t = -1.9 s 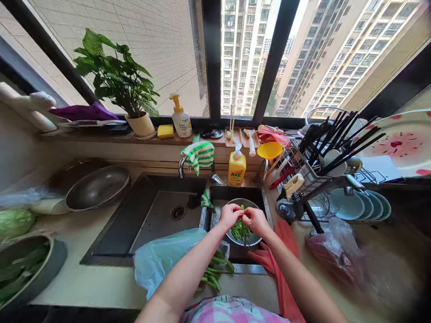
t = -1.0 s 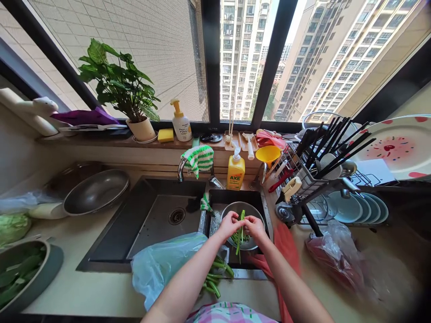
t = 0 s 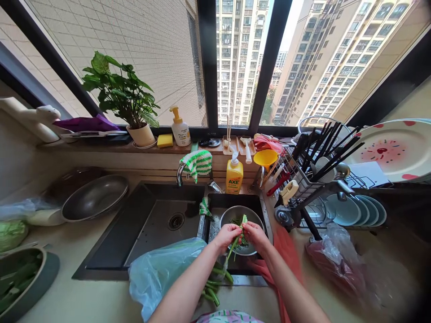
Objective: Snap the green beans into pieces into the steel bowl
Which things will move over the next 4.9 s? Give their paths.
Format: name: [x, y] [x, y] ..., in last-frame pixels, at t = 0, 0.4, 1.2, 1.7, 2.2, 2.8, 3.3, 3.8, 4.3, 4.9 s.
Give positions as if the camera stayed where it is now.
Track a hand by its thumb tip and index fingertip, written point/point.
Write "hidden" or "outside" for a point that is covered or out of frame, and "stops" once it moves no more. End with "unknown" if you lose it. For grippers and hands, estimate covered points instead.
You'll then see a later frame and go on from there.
green bean stalk: [238, 235] [237, 236] [239, 230] [242, 232] [240, 228] [239, 220] [237, 217] hidden hidden hidden
left hand: [245, 228]/[242, 233] [240, 225]/[239, 227] [242, 223]/[237, 228] [241, 227]/[237, 232] [247, 232]/[240, 232] [243, 220]/[239, 219] [244, 217]/[238, 220] [240, 226]/[240, 216] [191, 270]/[198, 267] [226, 277]/[228, 275]
right hand: [242, 223]/[245, 229] [240, 227]/[244, 231] [238, 228]/[239, 234] [243, 226]/[243, 230] [240, 226]/[243, 231] [238, 224]/[239, 228] [242, 223]/[242, 228] [250, 230]/[249, 223] [217, 276]/[216, 270] [243, 270]/[246, 278]

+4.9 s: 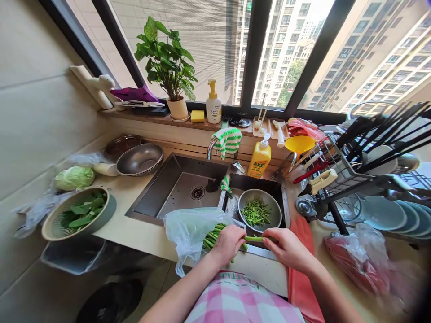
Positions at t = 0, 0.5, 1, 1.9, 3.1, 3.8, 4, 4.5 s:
green bean stalk: [253, 239] [274, 252] [272, 244] [254, 219] [270, 224] [263, 219] [264, 212] [271, 210]
left hand: [245, 242]/[247, 241] [274, 254]/[272, 249] [270, 245]/[272, 244] [259, 223]/[263, 224] [274, 205]/[267, 205] [267, 196]/[264, 199] [268, 202]/[263, 203] [273, 203]/[271, 203]
right hand: [264, 239]/[265, 246] [283, 258]/[277, 257] [280, 248]/[272, 249] [285, 237]/[278, 242] [271, 207]/[268, 209] [262, 201]/[261, 205] [262, 202]/[265, 206] [274, 198]/[277, 208]

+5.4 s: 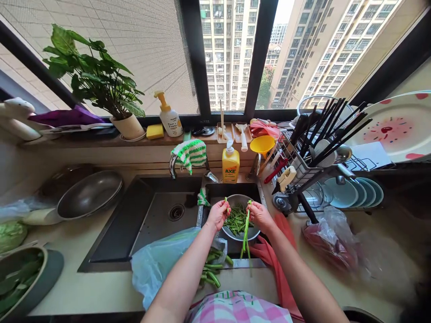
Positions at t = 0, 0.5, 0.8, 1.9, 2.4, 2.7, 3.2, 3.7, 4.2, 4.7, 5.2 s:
green bean stalk: [246, 229] [244, 206] [242, 209] [244, 220] [243, 208] [237, 209] hidden hidden hidden hidden hidden
left hand: [234, 202]/[231, 204] [248, 213]/[245, 211] [244, 212]/[241, 211] [244, 207]/[238, 208] [236, 200]/[230, 203] [238, 202]/[232, 204] [232, 216]/[231, 205] [180, 281]/[189, 259] [173, 264]/[185, 249] [163, 274]/[182, 255] [167, 275]/[183, 263]
right hand: [245, 205]/[247, 209] [243, 207]/[244, 204] [242, 208]/[243, 209] [246, 209]/[246, 213] [242, 210]/[244, 211] [241, 212]/[242, 215] [248, 215]/[246, 210] [224, 259]/[222, 263] [206, 257]/[206, 258] [200, 264]/[201, 266] [203, 260]/[203, 262]

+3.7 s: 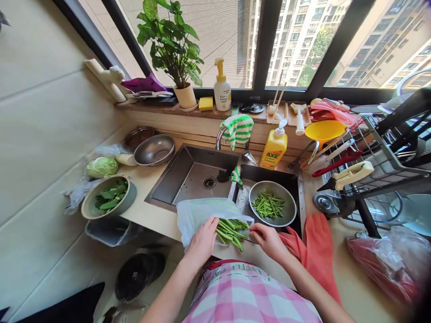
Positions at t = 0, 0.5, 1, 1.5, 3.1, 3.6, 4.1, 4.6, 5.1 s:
green bean stalk: hidden hidden hidden hidden [222, 211] [247, 210] [261, 212] hidden hidden
left hand: [213, 234]/[221, 221] [210, 219]/[220, 212] [203, 223]/[218, 215] [206, 225]/[219, 221] [233, 220]/[231, 218] [249, 204]/[246, 204] [264, 207]/[264, 210] [272, 203]/[274, 189] [228, 234]/[229, 236]
right hand: [252, 232]/[249, 235] [234, 225]/[233, 226] [229, 229]/[229, 230] [232, 227]/[231, 228] [230, 224]/[227, 223] [258, 225]/[252, 223] [276, 209]/[270, 213] [281, 199]/[282, 194] [240, 237]/[240, 238]

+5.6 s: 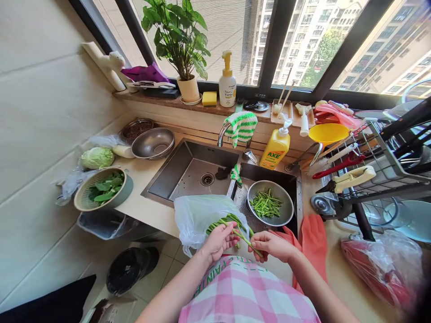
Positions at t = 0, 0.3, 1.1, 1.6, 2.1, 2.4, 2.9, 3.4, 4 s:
green bean stalk: [244, 239] [248, 239] [259, 222] [264, 212] [276, 202] [272, 209] [266, 213] [256, 231] hidden
left hand: [235, 225]/[236, 227] [248, 231]/[245, 233] [258, 215]/[254, 214] [266, 209]/[264, 209] [270, 204]/[274, 195] [269, 209]/[270, 205] [267, 211]/[262, 211] [258, 230]/[255, 232] [189, 224]/[194, 222]
right hand: [249, 242]/[250, 252] [258, 248]/[257, 257] [264, 228]/[260, 229] [267, 214]/[262, 219] [284, 197]/[278, 197] [274, 210]/[269, 205] [267, 219]/[265, 224] [257, 235]/[253, 236] [218, 231]/[219, 228]

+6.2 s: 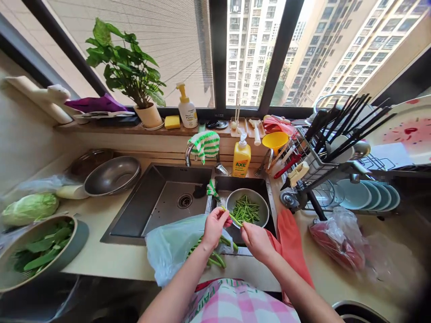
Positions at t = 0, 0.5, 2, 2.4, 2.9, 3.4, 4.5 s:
green bean stalk: [232, 218] [240, 202] hidden hidden hidden hidden hidden
green bean stalk: hidden hidden [268, 228] [284, 240] [259, 204] [248, 220] [255, 206]
left hand: [232, 212]/[230, 215] [243, 201]/[241, 204] [263, 244]/[266, 237] [283, 250]/[287, 241] [258, 208]/[264, 208] [256, 206]/[256, 210] [258, 212]/[251, 212]
right hand: [242, 227]/[243, 234] [244, 207]/[243, 213] [307, 245]/[308, 256] [294, 247]/[290, 246] [262, 209]/[257, 204] [255, 205]/[255, 211] [254, 200]/[257, 205]

